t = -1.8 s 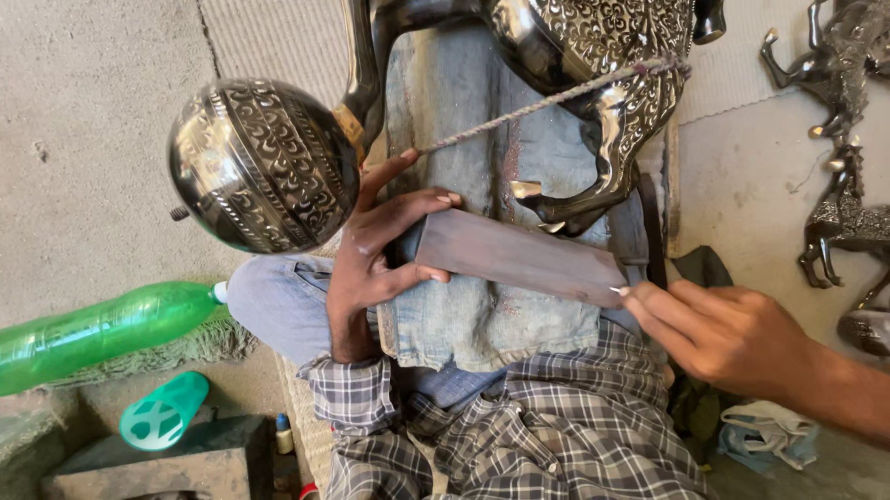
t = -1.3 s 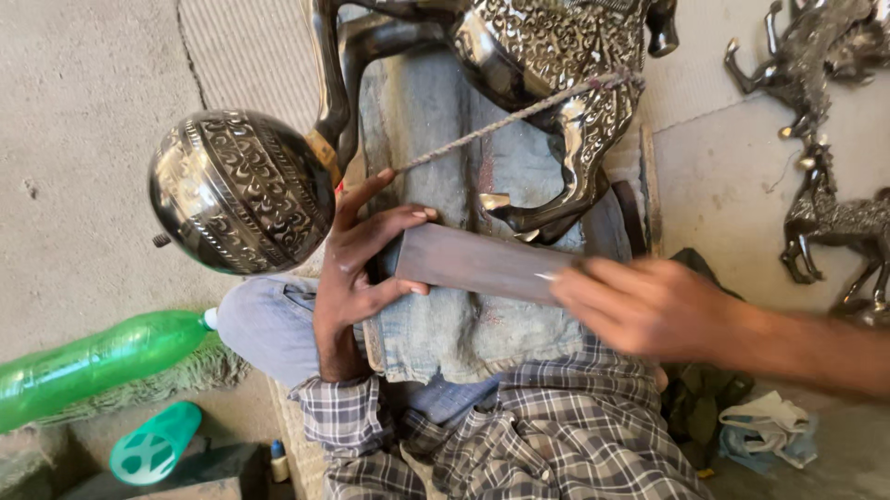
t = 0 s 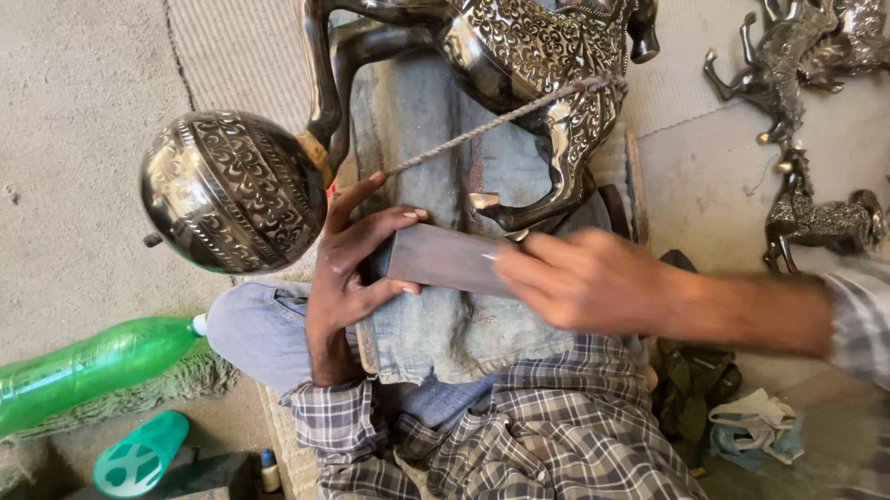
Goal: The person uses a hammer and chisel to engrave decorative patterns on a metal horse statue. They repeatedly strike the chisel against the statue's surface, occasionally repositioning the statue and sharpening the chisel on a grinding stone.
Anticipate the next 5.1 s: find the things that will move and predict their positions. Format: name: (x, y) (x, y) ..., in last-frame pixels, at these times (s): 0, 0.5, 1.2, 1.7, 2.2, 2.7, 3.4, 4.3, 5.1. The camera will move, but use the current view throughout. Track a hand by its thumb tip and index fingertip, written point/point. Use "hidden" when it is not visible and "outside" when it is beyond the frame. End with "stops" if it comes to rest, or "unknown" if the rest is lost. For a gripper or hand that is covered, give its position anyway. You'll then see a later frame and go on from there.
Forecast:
grey rectangular sharpening stone: (476, 264) (478, 262) (487, 273) (492, 278) (493, 278) (494, 279) (488, 270) stops
red-banded engraving chisel: (492, 257) (499, 254) (639, 305) (641, 296) (597, 303) (607, 311) hidden (577, 294) hidden
right hand: (559, 292)/(549, 279) (561, 284)/(550, 270) (651, 319)/(598, 294) (641, 313)/(604, 297) (640, 311)/(606, 297) (644, 318)/(607, 298) (588, 302)/(561, 282) (595, 300)/(565, 276) (584, 299)/(554, 273)

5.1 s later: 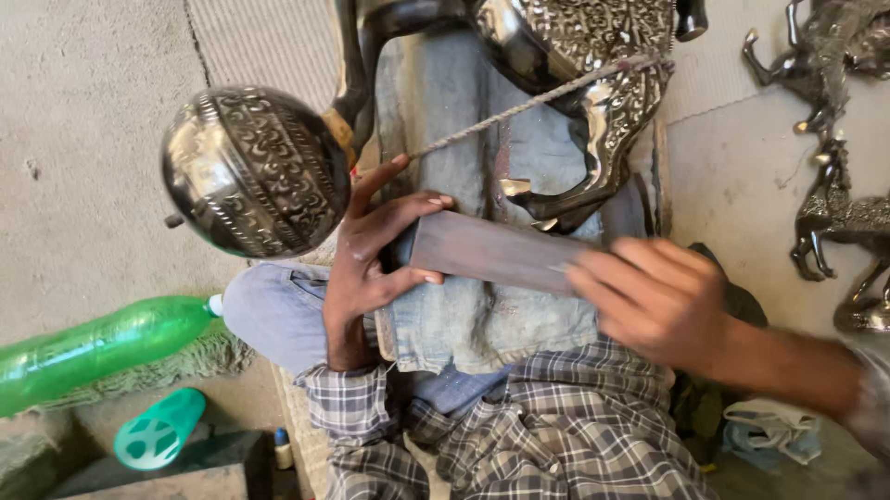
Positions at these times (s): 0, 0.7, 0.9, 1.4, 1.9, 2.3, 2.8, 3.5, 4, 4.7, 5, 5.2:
red-banded engraving chisel: hidden hidden (526, 248) (616, 288) (611, 288) (613, 294) (628, 309) (663, 311) (611, 303) (535, 254) (532, 254) (601, 286)
left hand: (445, 283)/(438, 205) (448, 285)/(441, 204) (446, 283)/(438, 200) (449, 283)/(444, 200) (446, 288)/(439, 207) (443, 295)/(435, 212) (443, 304)/(432, 222) (445, 304)/(436, 221) (445, 303)/(435, 219) (441, 288)/(431, 207) (443, 284)/(435, 206) (442, 280)/(435, 201)
right hand: (608, 291)/(578, 263) (626, 286)/(594, 259) (593, 279)/(567, 257) (631, 284)/(597, 264) (657, 309)/(621, 280) (636, 300)/(620, 285) (645, 303)/(627, 294) (672, 328)/(627, 299) (660, 326)/(626, 300) (606, 293)/(582, 269) (594, 288)/(574, 261) (616, 287)/(587, 260)

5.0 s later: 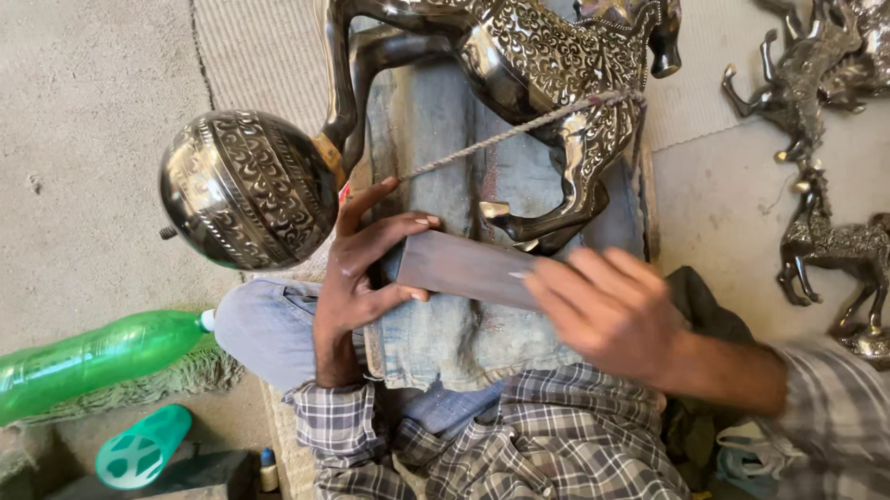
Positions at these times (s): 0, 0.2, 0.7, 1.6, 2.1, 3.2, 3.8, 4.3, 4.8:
red-banded engraving chisel: (520, 275) (587, 307) (510, 266) hidden hidden hidden (589, 299) (548, 278) (508, 259)
right hand: (580, 309)/(560, 282) (602, 309)/(573, 281) (569, 297)/(548, 273) (574, 296)/(551, 270) (584, 301)/(562, 273) (580, 299)/(555, 273) (598, 299)/(572, 276) (580, 294)/(555, 269) (574, 299)/(550, 272)

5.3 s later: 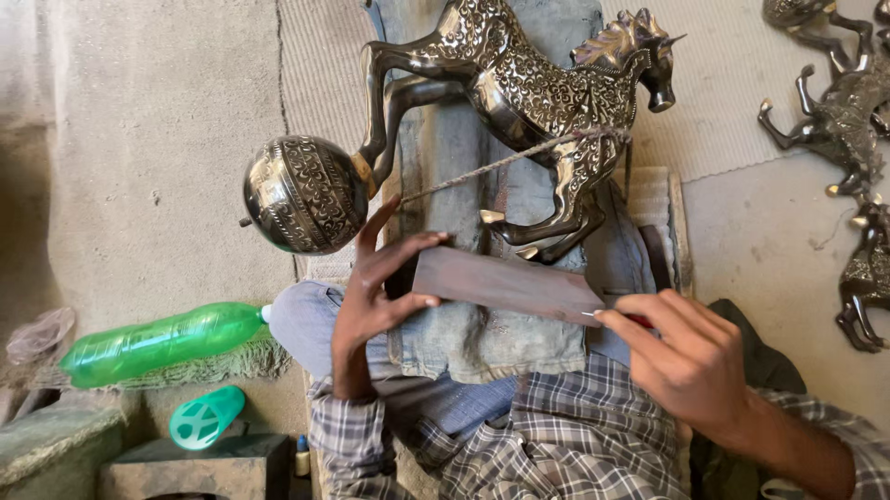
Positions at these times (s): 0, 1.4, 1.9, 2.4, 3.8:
grey rectangular sharpening stone: (506, 285) (179, 188) (232, 250) stops
red-banded engraving chisel: (634, 319) (618, 299) (583, 334) (552, 326) (552, 197)
dark wooden mallet stick: (655, 258) (655, 258) (655, 258) (655, 258) (749, 221)
left hand: (443, 307)/(437, 242) (156, 184)/(67, 161) (199, 301)/(198, 289) (548, 347)/(551, 329) (547, 223)/(559, 163)
right hand: (639, 327)/(614, 311) (619, 306)/(609, 286) (563, 374)/(561, 378) (569, 396)/(578, 394) (670, 324)/(687, 274)

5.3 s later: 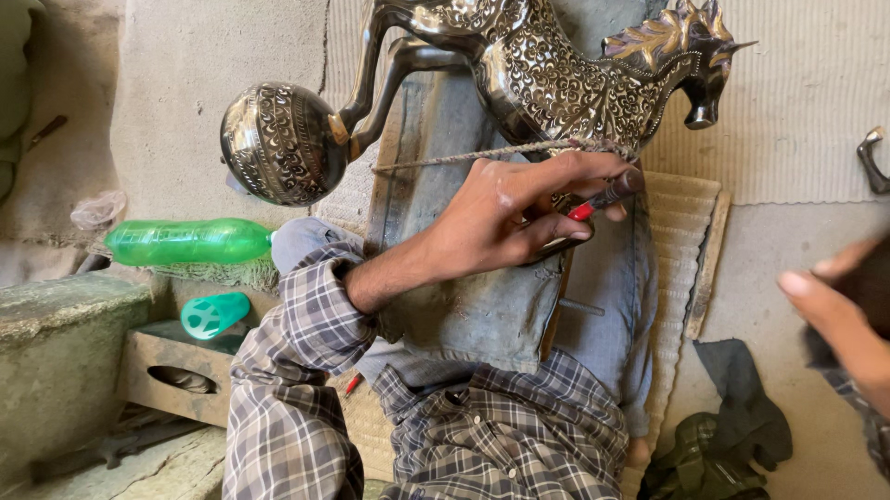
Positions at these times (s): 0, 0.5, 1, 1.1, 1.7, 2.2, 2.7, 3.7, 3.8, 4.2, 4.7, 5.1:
red-banded engraving chisel: (591, 206) (588, 208) (587, 219) (585, 220) (590, 222) (588, 230) (601, 232) (611, 241) stops
dark wooden mallet stick: (865, 285) (862, 240) (859, 195) (749, 218) (766, 215) (751, 236) (764, 247) (787, 268) (859, 324) (852, 310) (800, 273) (799, 275)
left hand: (579, 223)/(620, 160) (575, 223)/(605, 167) (573, 235)/(609, 183) (574, 236)/(612, 185) (575, 237)/(618, 190) (573, 241)/(630, 199) (591, 241)/(638, 206) (579, 226)/(656, 228) (581, 226)/(650, 227) (572, 229)/(651, 224) (585, 234)/(652, 227) (586, 231)/(662, 222)
right hand: (795, 286)/(816, 270) (793, 284)/(816, 245) (807, 283)/(830, 231) (806, 282)/(829, 228) (815, 275)/(822, 231) (809, 295)/(833, 261) (820, 304)/(845, 284) (834, 317)/(853, 320) (826, 318)/(842, 318) (816, 319)/(828, 311) (818, 315)/(829, 308) (819, 315)/(831, 320)

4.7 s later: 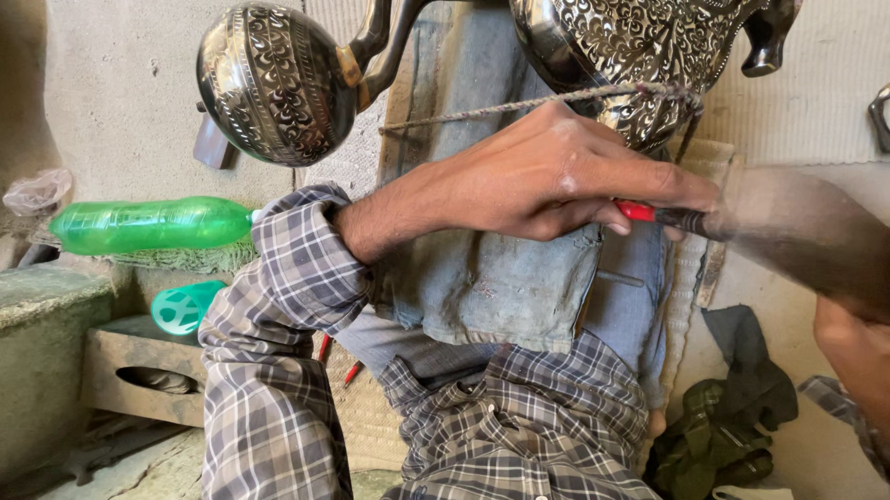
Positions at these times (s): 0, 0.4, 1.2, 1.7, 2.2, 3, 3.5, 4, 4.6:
red-banded engraving chisel: (644, 212) (643, 207) (643, 205) (641, 201) (639, 200) (628, 200) (619, 208) (608, 212) (591, 215)
dark wooden mallet stick: (820, 239) (818, 241) (870, 236) (870, 217) (886, 252) (865, 203) (854, 236) (766, 229) (724, 230)
left hand: (603, 203)/(689, 190) (606, 199)/(704, 183) (625, 225)/(702, 178) (621, 215)/(702, 177) (618, 213)/(691, 175) (608, 223)/(684, 179) (590, 220)/(667, 187) (587, 226)/(660, 190) (575, 232)/(648, 195)
right hand: (823, 282)/(833, 275) (822, 282)/(833, 287) (805, 291)/(811, 271) (813, 280)/(819, 266) (811, 268)/(832, 268) (784, 265)/(811, 245) (783, 267)/(795, 259) (750, 273)/(777, 249) (735, 271)/(768, 238)

